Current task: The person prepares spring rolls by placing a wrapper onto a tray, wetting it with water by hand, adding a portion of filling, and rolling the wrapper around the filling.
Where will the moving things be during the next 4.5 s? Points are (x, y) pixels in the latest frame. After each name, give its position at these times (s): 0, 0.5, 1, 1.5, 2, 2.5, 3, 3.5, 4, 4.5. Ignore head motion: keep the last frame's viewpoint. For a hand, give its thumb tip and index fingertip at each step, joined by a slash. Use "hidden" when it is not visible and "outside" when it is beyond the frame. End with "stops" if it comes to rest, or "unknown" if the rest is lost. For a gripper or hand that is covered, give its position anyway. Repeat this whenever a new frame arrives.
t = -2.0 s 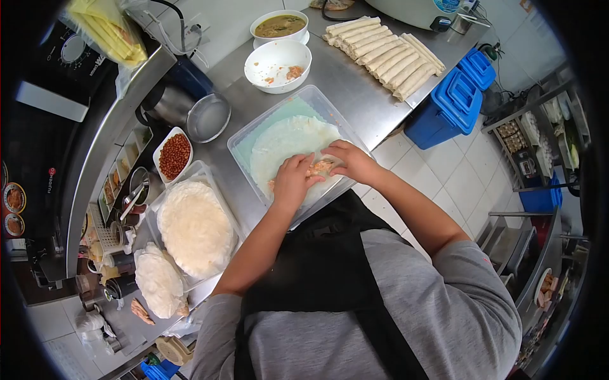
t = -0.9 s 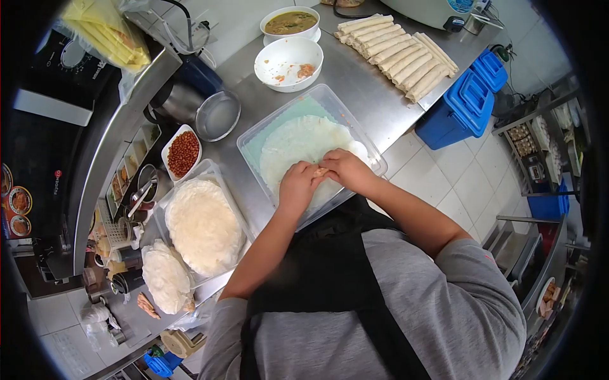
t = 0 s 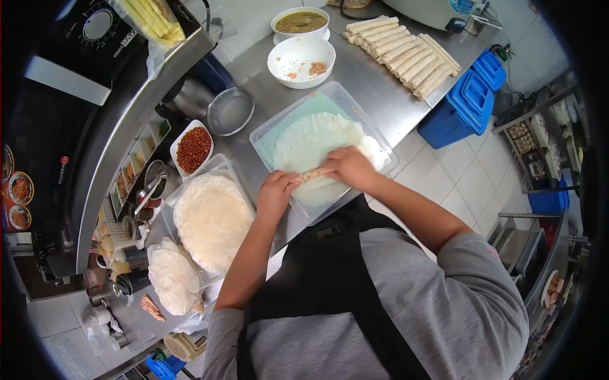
strip of pinkish meat filling: (313, 175) (327, 169) (328, 168) (328, 168) (328, 168) (344, 163) (345, 162) (334, 167) (302, 179) (329, 167)
left hand: (298, 189)/(295, 176) (303, 184)/(299, 173) (288, 198)/(280, 186) (299, 208)/(293, 195) (322, 182)/(318, 168) (350, 165)/(347, 160) (345, 170)/(343, 159) (334, 177)/(331, 165) (298, 190)/(295, 175) (288, 182)/(280, 176)
right hand: (329, 176)/(327, 170) (342, 141)/(338, 110) (333, 91)/(328, 77) (329, 84)/(318, 77) (354, 140)/(344, 139) (358, 159)/(358, 152) (353, 166)/(349, 158) (346, 169)/(341, 157) (314, 185)/(309, 174) (368, 153)/(373, 146)

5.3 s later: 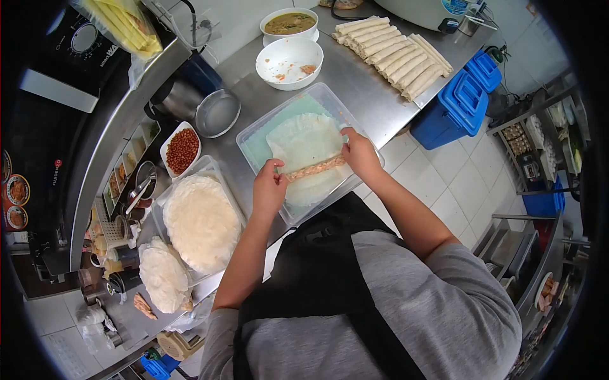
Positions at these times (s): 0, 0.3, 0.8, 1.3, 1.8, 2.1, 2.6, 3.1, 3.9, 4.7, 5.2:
thin round spring roll wrapper: (309, 157) (307, 158) (309, 157) (309, 158) (306, 157) (307, 156) (307, 157) (306, 157) (306, 155) (299, 145) (292, 143)
left hand: (283, 177)/(281, 166) (277, 179)/(276, 165) (285, 186)/(284, 171) (285, 188)/(284, 175) (277, 172)/(276, 162) (276, 183)/(273, 174) (289, 206)/(290, 198) (289, 205)/(290, 197) (291, 205)/(293, 197) (277, 155)/(275, 153) (308, 164)/(308, 152)
right hand: (343, 147)/(344, 132) (344, 147)/(342, 134) (345, 162)/(337, 136) (344, 157)/(336, 145) (344, 152)/(341, 147) (347, 152)/(341, 144) (349, 130)/(340, 128) (336, 141)/(334, 142) (333, 133)/(330, 128) (324, 152)/(323, 145) (312, 136)/(310, 135)

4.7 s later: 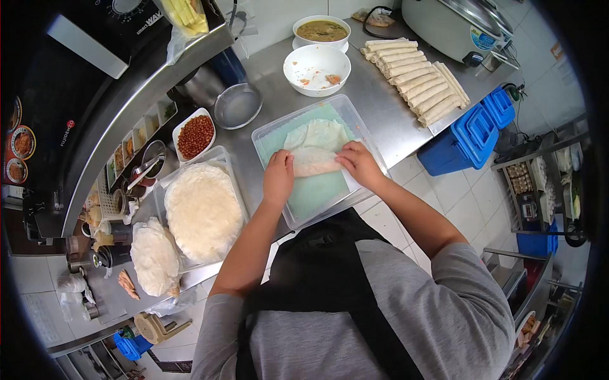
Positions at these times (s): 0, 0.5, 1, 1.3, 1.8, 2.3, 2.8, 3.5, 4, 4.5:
thin round spring roll wrapper: (315, 152) (308, 148) (311, 158) (312, 159) (318, 161) (321, 164) (318, 164) (317, 168) (315, 178) (310, 182)
left hand: (292, 158)/(289, 155) (320, 172)/(322, 160) (329, 186)/(329, 171) (330, 186)/(333, 173) (331, 191)/(334, 170) (349, 185)/(347, 174) (355, 186)/(351, 176) (317, 200)/(312, 187) (299, 206)/(298, 194) (293, 211)/(289, 192)
right hand: (337, 163)/(337, 156) (327, 145)/(325, 144) (318, 147)/(307, 144) (346, 179)/(336, 172) (353, 183)/(349, 169) (354, 156)/(352, 153) (351, 166)/(351, 163) (350, 191)/(347, 179) (288, 169)/(284, 167) (290, 160)/(283, 157)

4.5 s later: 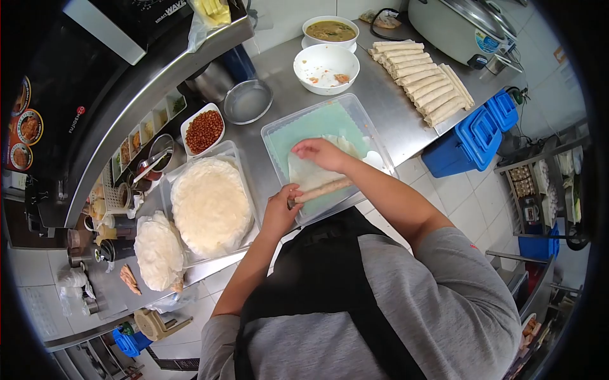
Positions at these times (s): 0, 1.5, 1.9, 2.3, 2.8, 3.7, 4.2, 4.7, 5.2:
thin round spring roll wrapper: (319, 178) (329, 168) (329, 166) (328, 165) (330, 166) (329, 163) (328, 163) (332, 172) (334, 171)
left hand: (301, 206)/(297, 188) (297, 192)/(295, 188) (334, 198)/(338, 175) (330, 196)/(337, 175) (308, 193)/(307, 184) (312, 187)/(312, 177) (308, 187)/(308, 172) (303, 188)/(301, 180) (320, 190)/(328, 173)
right hand: (299, 156)/(292, 152) (362, 175)/(359, 172) (362, 174)/(366, 161) (361, 181)/(359, 168) (365, 180)/(363, 170) (362, 165)/(361, 160) (360, 171)/(358, 161) (367, 174)/(362, 170) (360, 181)/(353, 171)

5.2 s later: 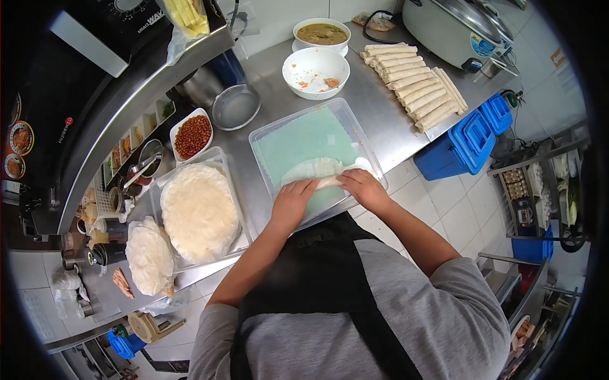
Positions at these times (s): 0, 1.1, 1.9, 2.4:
left hand: (307, 198)/(316, 181) (302, 201)/(315, 187) (313, 208)/(317, 189) (317, 198)/(314, 168)
right hand: (348, 188)/(340, 178) (349, 193)/(346, 186) (348, 196)/(335, 188) (331, 193)/(323, 167)

